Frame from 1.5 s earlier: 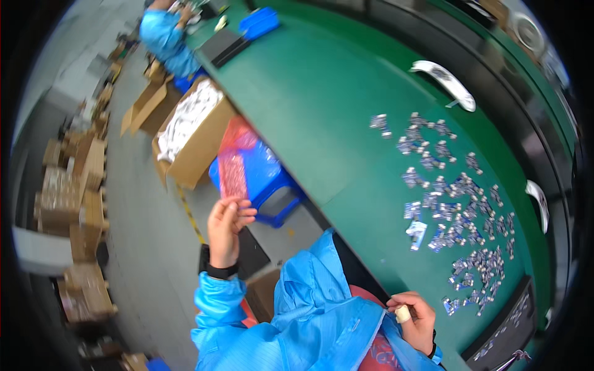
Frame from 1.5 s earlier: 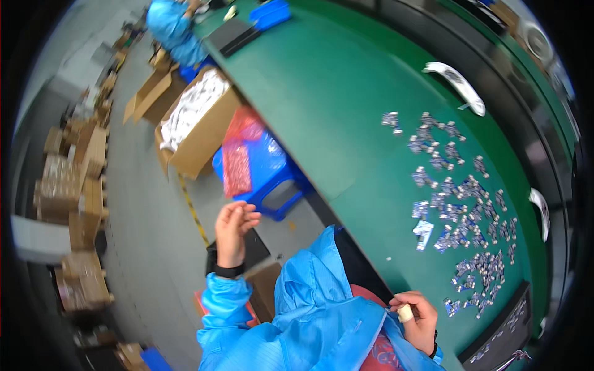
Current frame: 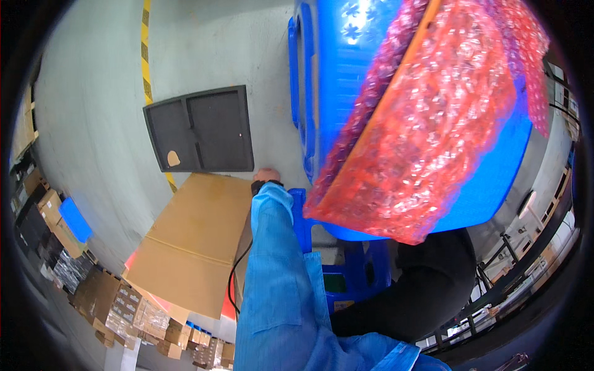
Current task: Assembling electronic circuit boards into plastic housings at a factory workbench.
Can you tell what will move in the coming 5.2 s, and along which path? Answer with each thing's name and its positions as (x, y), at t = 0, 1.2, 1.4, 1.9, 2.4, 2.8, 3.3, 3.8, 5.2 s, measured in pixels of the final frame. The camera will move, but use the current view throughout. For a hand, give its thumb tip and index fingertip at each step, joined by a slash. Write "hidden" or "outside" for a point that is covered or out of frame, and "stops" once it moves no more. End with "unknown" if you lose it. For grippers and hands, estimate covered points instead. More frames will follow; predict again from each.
small yellow piece: hidden hidden hidden (364, 232) (487, 365) hidden hidden hidden hidden
left hand: (273, 173)/(270, 170) (329, 139)/(317, 139) (302, 141)/(293, 142) (371, 235)/(371, 215) (480, 370)/(493, 358) outside (333, 220)/(335, 225) (336, 239)/(332, 239) (342, 231)/(340, 226)
right hand: (473, 368)/(501, 369) (486, 350)/(514, 354) (485, 351)/(515, 352) (465, 357)/(500, 353) (468, 363)/(498, 360) (479, 357)/(509, 362) (475, 364)/(503, 364) (478, 359)/(508, 355) (466, 370)/(496, 366)

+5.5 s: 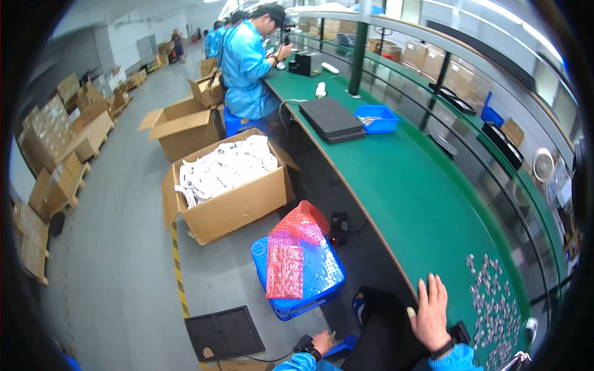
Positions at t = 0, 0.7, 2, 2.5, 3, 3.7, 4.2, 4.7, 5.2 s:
blue circuit board panel: (332, 338) (433, 346) (456, 368) (437, 312) (455, 314) stops
small blue circuit board: hidden hidden hidden (481, 352) (481, 353) (476, 366) (503, 360) (515, 349) hidden
small blue circuit board: hidden hidden hidden (472, 367) (470, 366) outside (462, 367) (467, 366) outside
left hand: (331, 339)/(327, 336) outside (464, 369)/(468, 361) (446, 314)/(450, 290) (474, 359)/(476, 355) (470, 368)/(469, 369) (467, 360)/(469, 358) (473, 358)/(470, 359) (466, 367)/outside
right hand: (410, 311)/(425, 282) (448, 364)/(454, 342) outside/(467, 370) (477, 364)/(480, 356) (475, 365)/(477, 358) outside (499, 370)/(501, 366) (519, 350)/(521, 348) (475, 370)/outside

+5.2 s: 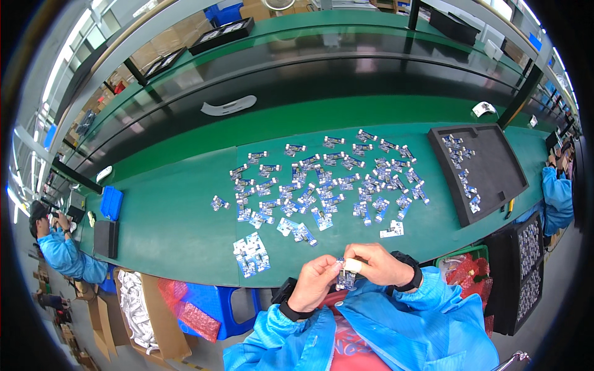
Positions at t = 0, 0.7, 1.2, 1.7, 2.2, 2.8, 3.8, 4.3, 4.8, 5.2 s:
blue circuit board panel: (251, 255) (251, 255) (251, 255) (251, 255) (253, 255) (280, 258) (249, 240) stops
small blue circuit board: (345, 276) (357, 273) (347, 238) hidden hidden hidden hidden hidden hidden hidden
small blue circuit board: hidden hidden hidden hidden hidden hidden (322, 251) (339, 216) (357, 157) (402, 139)
small blue circuit board: hidden hidden hidden hidden hidden hidden (319, 277) (282, 266) (304, 270) (312, 270)
left hand: (336, 264)/(343, 265) (352, 264)/(354, 266) (349, 233)/(346, 231) (306, 244)/(296, 228) (256, 260)/(235, 251) (281, 265)/(272, 258) (314, 266)/(320, 265) (273, 260)/(277, 259) (297, 263)/(299, 262) (305, 263)/(307, 261)
right hand: (345, 264)/(348, 265) (359, 263)/(359, 264) (417, 249)/(420, 248) (459, 267)/(463, 264) (288, 274)/(285, 250) (291, 267)/(293, 243) (327, 260)/(328, 261) (350, 225)/(349, 216) (371, 155)/(365, 151) (407, 133)/(405, 130)

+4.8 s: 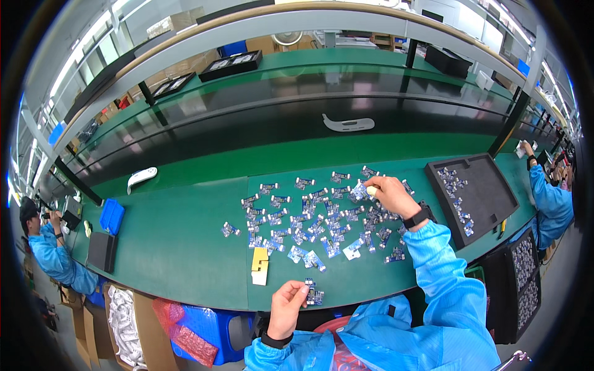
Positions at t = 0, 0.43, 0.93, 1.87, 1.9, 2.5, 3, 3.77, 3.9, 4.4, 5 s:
blue circuit board panel: (260, 266) (260, 266) (260, 266) (260, 266) (260, 266) (256, 258) (332, 294) (335, 294) (337, 295) hidden hidden
small blue circuit board: (360, 191) (399, 174) hidden hidden hidden hidden hidden hidden hidden hidden hidden
small blue circuit board: (313, 294) (320, 295) (335, 286) hidden hidden hidden hidden hidden hidden hidden hidden
small blue circuit board: hidden hidden hidden hidden hidden hidden hidden hidden hidden (319, 261) (286, 274)
left hand: (306, 288)/(308, 287) (313, 288)/(315, 286) (326, 281)/(328, 278) (296, 270)/(292, 267) (296, 268)/(291, 265) (256, 262)/(251, 253) (322, 292)/(333, 293) (325, 294)/(332, 297) (326, 293)/(335, 299) (292, 289)/(303, 297) (284, 292)/(293, 300)
right hand: (373, 189)/(367, 186) (404, 168)/(402, 166) (352, 255)/(354, 253) (446, 284)/(446, 277) (452, 287)/(452, 279) (420, 275)/(421, 261) (342, 285)/(343, 288) (343, 290)/(344, 293) (342, 291)/(343, 294) (329, 269)/(328, 265) (290, 292)/(295, 291)

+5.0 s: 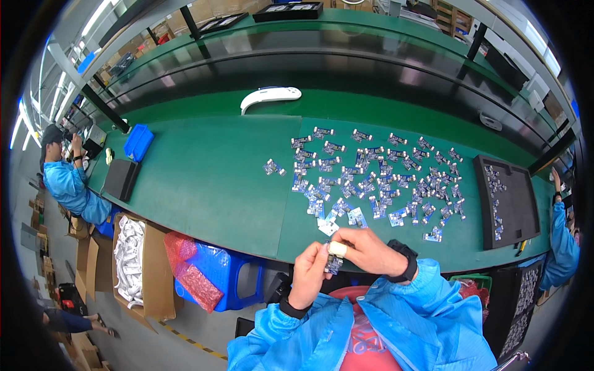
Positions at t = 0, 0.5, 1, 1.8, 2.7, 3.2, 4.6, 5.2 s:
small blue circuit board: (333, 262) (369, 273) (409, 279) (410, 271) (456, 229) (416, 255) (383, 269) (388, 272)
curved white plastic housing: (271, 96) (271, 96) (271, 96) (271, 96) (367, 98) (390, 248) (379, 265) (384, 268)
left hand: (323, 246)/(330, 257) (361, 254)/(372, 261) (397, 270)/(407, 265) (399, 265)/(402, 258) (338, 98)/(348, 96) (370, 253)/(375, 233) (383, 286)/(384, 257) (385, 289)/(390, 258)
right hand: (332, 248)/(336, 248) (395, 260)/(396, 261) (469, 307)/(473, 303) (413, 269)/(413, 262) (448, 235)/(451, 230) (413, 258)/(419, 249) (392, 283)/(386, 266) (394, 286)/(390, 270)

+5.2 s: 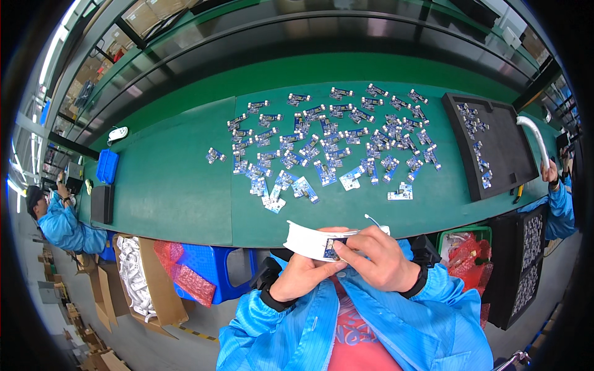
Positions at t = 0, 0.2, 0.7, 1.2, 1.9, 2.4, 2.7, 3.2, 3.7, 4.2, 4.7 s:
small blue circuit board: (334, 248) (337, 247) (336, 250) (362, 244) (317, 48) (360, 44) stops
small blue circuit board: (304, 189) (304, 189) (304, 189) (304, 189) (304, 189) (304, 189) (304, 189) (304, 189) (300, 189) (292, 242) (320, 247)
curved white plastic housing: (327, 244) (327, 243) (326, 245) (351, 240) (328, 51) (366, 47) stops
curved white plastic housing: (536, 137) (536, 137) (536, 137) (536, 137) (511, 143) (522, 134) (459, 188) (322, 246) (229, 246) (243, 247) (306, 236)
left hand: (344, 264)/(345, 227) (345, 265)/(344, 230) (343, 265)/(344, 235) (334, 242)/(344, 232) (308, 49)/(319, 48) (331, 67)/(330, 68) (392, 252)/(394, 204) (320, 259)/(326, 224) (266, 262)/(254, 229) (304, 267)/(290, 230) (328, 266)/(319, 229)
right hand: (354, 259)/(340, 244) (353, 257)/(343, 240) (352, 261)/(344, 245) (352, 261)/(350, 241) (509, 163)/(518, 145) (519, 159)/(528, 141) (426, 217)/(433, 179) (355, 268)/(350, 244) (313, 202)/(311, 191) (314, 247)/(304, 233) (340, 257)/(327, 242)

